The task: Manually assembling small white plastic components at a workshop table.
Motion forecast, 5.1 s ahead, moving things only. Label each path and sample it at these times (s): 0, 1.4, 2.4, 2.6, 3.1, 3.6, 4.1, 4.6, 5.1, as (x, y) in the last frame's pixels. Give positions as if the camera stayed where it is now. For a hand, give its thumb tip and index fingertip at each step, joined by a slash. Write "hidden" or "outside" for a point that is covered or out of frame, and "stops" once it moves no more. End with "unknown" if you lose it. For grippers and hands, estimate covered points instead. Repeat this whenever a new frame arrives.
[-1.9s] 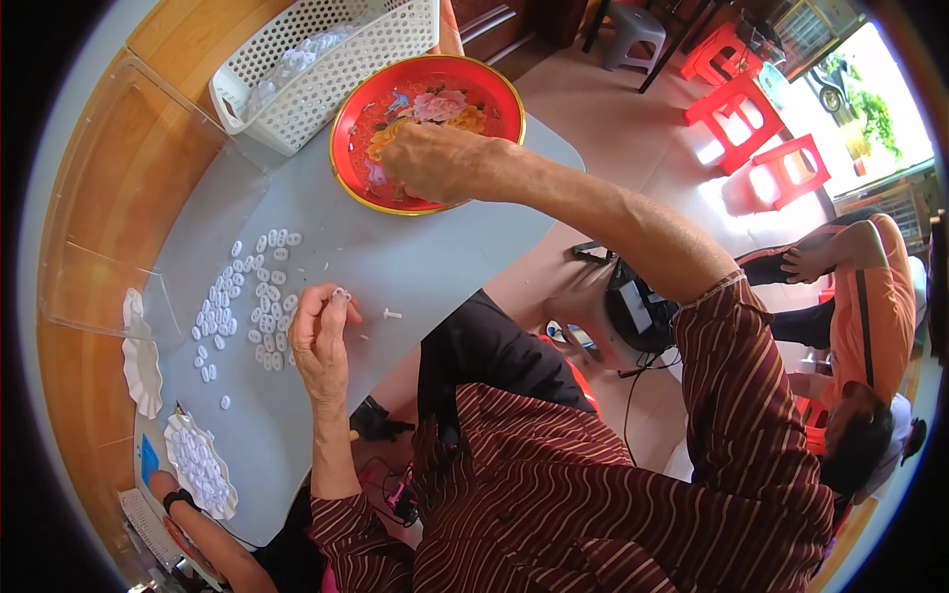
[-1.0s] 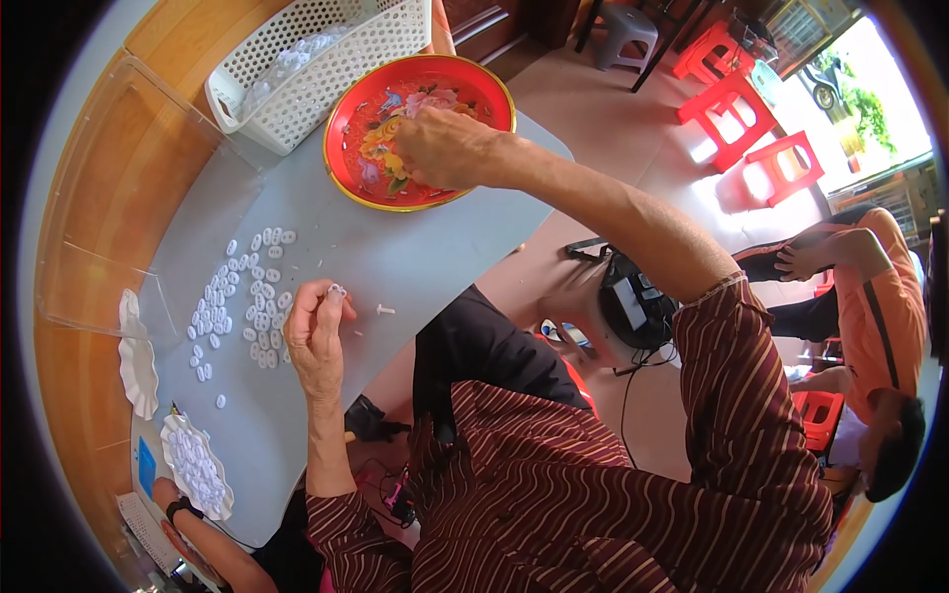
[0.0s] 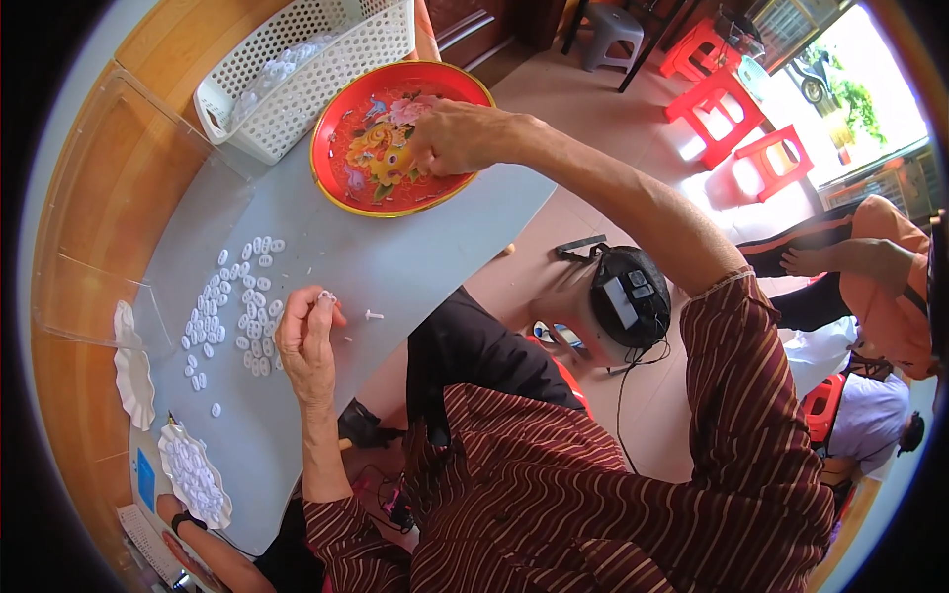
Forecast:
left hand: (322, 300)/(329, 299) (313, 294)/(323, 297) (312, 292)/(324, 288) (316, 290)/(325, 286) (318, 295)/(330, 292) (323, 298)/(333, 292) (320, 294)/(333, 291) (271, 266)/(273, 257) (284, 254)/(279, 248)
right hand: (429, 165)/(433, 164) (338, 262)/(335, 255) (326, 278)/(323, 266) (330, 279)/(324, 266) (329, 282)/(331, 283) (321, 280)/(333, 281) (326, 286)/(336, 290) stops

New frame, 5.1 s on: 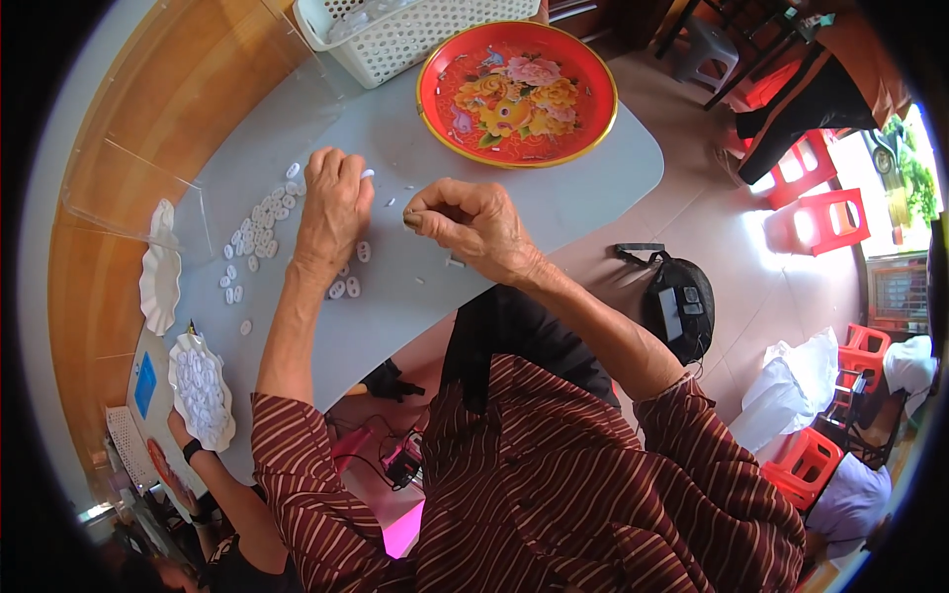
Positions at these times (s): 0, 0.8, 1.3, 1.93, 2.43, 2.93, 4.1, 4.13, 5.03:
white oval plastic base piece: hidden (412, 207) (408, 221) (409, 214) (412, 208) (408, 213) (413, 229) (412, 229) (415, 210)
white oval plastic cap: (369, 177) (409, 195) (396, 201) (405, 201) (411, 199) (408, 201) (411, 227) (411, 227) (411, 207)
left hand: (364, 179)/(361, 172) (398, 211)/(411, 201) (378, 207)/(382, 197) (391, 204)/(390, 194) (407, 205)/(410, 206) (393, 203)/(400, 212) (393, 226)/(396, 237) (394, 227)/(397, 237) (405, 222)/(406, 240)
right hand: (413, 220)/(417, 223) (423, 203)/(422, 204) (418, 219)/(415, 204) (424, 215)/(416, 190) (424, 206)/(420, 191) (424, 216)/(416, 194) (413, 244)/(414, 218) (414, 245)/(415, 219) (423, 208)/(417, 201)

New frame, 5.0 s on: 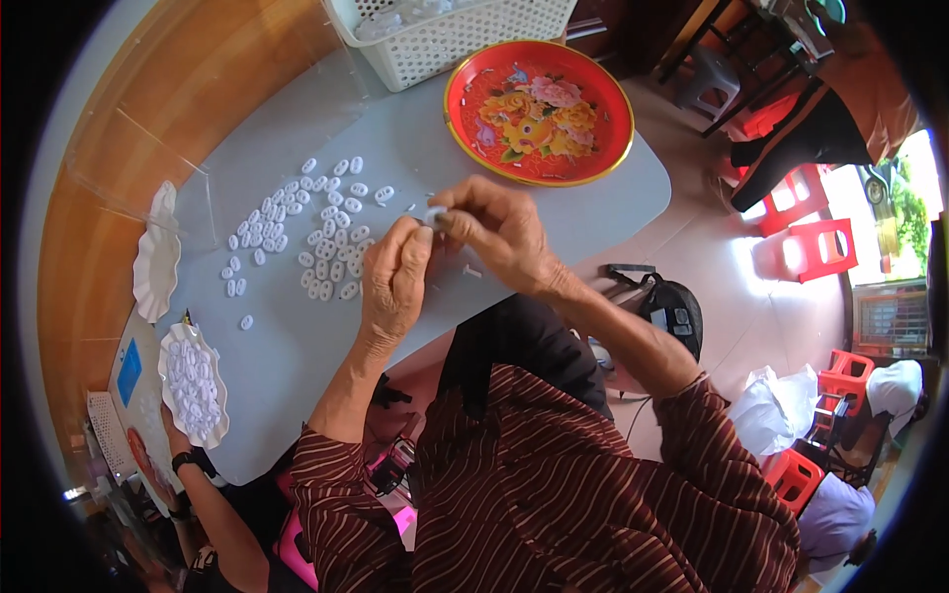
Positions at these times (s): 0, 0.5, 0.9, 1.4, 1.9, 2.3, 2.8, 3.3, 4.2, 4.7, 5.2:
white oval plastic piece: (384, 194) (384, 194) (389, 193) (403, 177) (414, 210) (403, 211) (435, 218) (433, 213) (441, 219) stops
left hand: (424, 229)/(422, 247) (445, 240)/(441, 251) (455, 227)/(456, 237) (405, 202)/(434, 223) (416, 192)/(439, 211) (391, 204)/(424, 229) (416, 209)/(441, 234) (415, 207)/(419, 223) (424, 220)/(431, 232) (422, 223)/(428, 233) unknown
right hand: (445, 216)/(437, 209) (410, 52)/(412, 49) (411, 184)/(404, 174) (429, 168)/(420, 158) (447, 196)/(432, 187) (424, 207)/(415, 202) (446, 216)/(434, 206) (448, 206)/(438, 206) (499, 111)/(496, 106) (518, 97)/(530, 105) (521, 122)/(526, 118)

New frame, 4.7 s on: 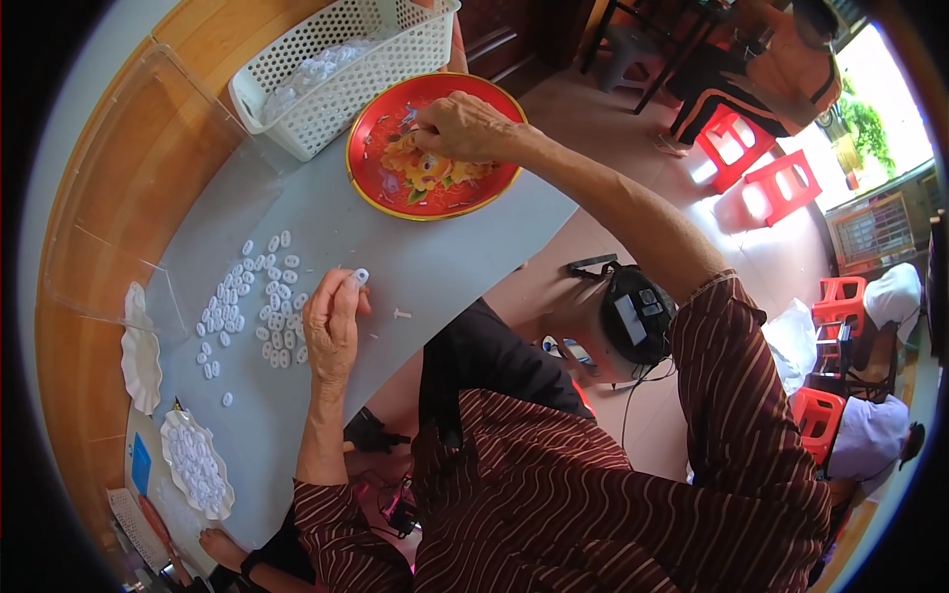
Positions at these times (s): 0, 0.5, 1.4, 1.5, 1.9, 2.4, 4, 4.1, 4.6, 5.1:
right hand: (418, 134)/(433, 138) (428, 157)/(433, 151) (430, 128)/(447, 136) (428, 126)/(449, 136) (447, 163)/(470, 161) (462, 168)/(462, 158) (382, 259)/(375, 253) (375, 265)/(370, 260) (382, 256)/(380, 255) (383, 262)/(375, 249)

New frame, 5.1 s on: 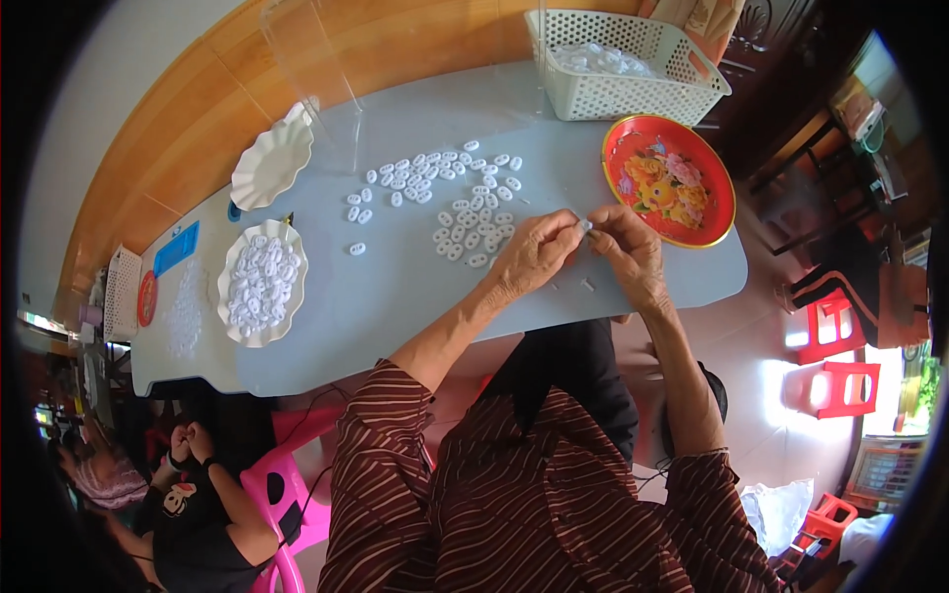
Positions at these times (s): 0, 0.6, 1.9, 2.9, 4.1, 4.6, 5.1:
white oval plastic piece: (584, 225) (568, 214) hidden (590, 256) (587, 272) (498, 244) (309, 296)
left hand: (581, 228)/(572, 242) (563, 208)/(563, 239) (581, 237)/(571, 244) (582, 262)/(575, 266) (576, 282)/(569, 282) (490, 257)/(489, 248) (303, 308)/(300, 299)

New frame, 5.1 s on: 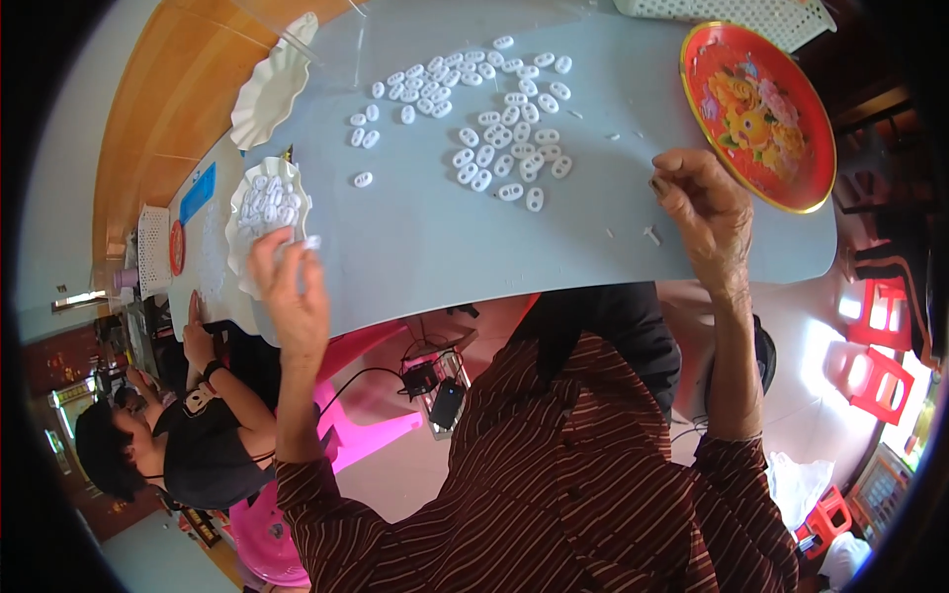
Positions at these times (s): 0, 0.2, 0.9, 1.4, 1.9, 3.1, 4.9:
white oval plastic piece: (311, 243) (234, 260) (236, 243) (237, 232) (243, 266) (243, 283) hidden
scalloped white dish of plastic parts: (267, 219) (267, 219) (259, 231) (274, 222) (274, 235) (260, 253) (302, 216)
left hand: (306, 258)/(302, 248) (234, 273)/(238, 265) (219, 258)/(225, 255) (230, 243)/(241, 241) (228, 266)/(242, 263) (229, 283)/(244, 285) (530, 154)/(525, 156)
right hand: (657, 186)/(658, 166) (657, 187)/(654, 165) (647, 198)/(643, 176) (584, 205)/(578, 188) (403, 203)/(386, 191) (320, 192)/(318, 198) (615, 147)/(605, 136)

